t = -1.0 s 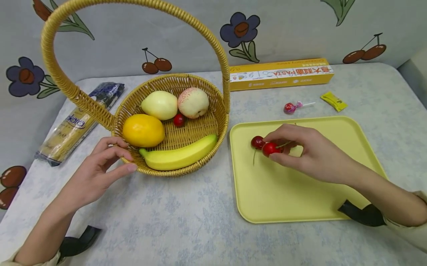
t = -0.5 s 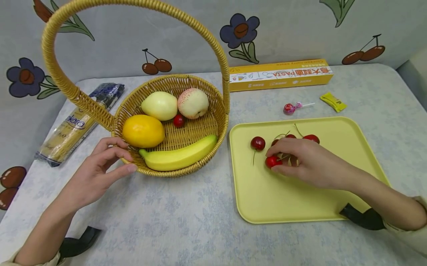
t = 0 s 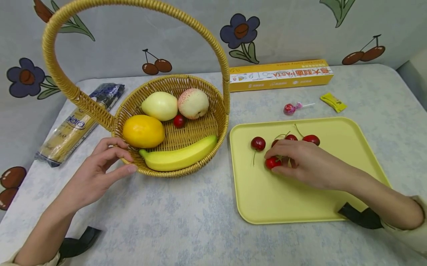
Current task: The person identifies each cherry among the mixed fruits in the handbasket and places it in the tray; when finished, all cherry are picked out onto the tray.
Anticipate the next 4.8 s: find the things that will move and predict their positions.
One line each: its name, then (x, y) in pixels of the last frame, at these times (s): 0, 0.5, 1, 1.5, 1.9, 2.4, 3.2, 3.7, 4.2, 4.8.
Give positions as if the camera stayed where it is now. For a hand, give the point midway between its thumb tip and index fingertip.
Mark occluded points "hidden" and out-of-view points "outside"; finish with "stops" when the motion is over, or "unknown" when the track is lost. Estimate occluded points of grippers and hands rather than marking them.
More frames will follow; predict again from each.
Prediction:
red cherry: (179, 120) (179, 120) (179, 120) (179, 120) (179, 120) (176, 128) (172, 139) (174, 140) (179, 143) (179, 138)
right hand: (272, 169) (272, 165) (269, 156) (222, 142) (181, 137) (176, 136) (175, 138) (175, 141) stops

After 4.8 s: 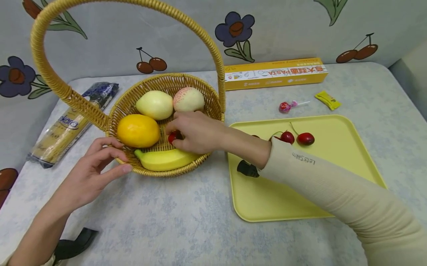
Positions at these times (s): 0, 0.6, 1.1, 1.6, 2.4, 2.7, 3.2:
red cherry: (174, 137) (176, 133) (194, 140) (224, 146) (283, 154) (294, 153) (298, 156)
right hand: (173, 141) (175, 137) (191, 144) (220, 154) (282, 160) (293, 160) (297, 163)

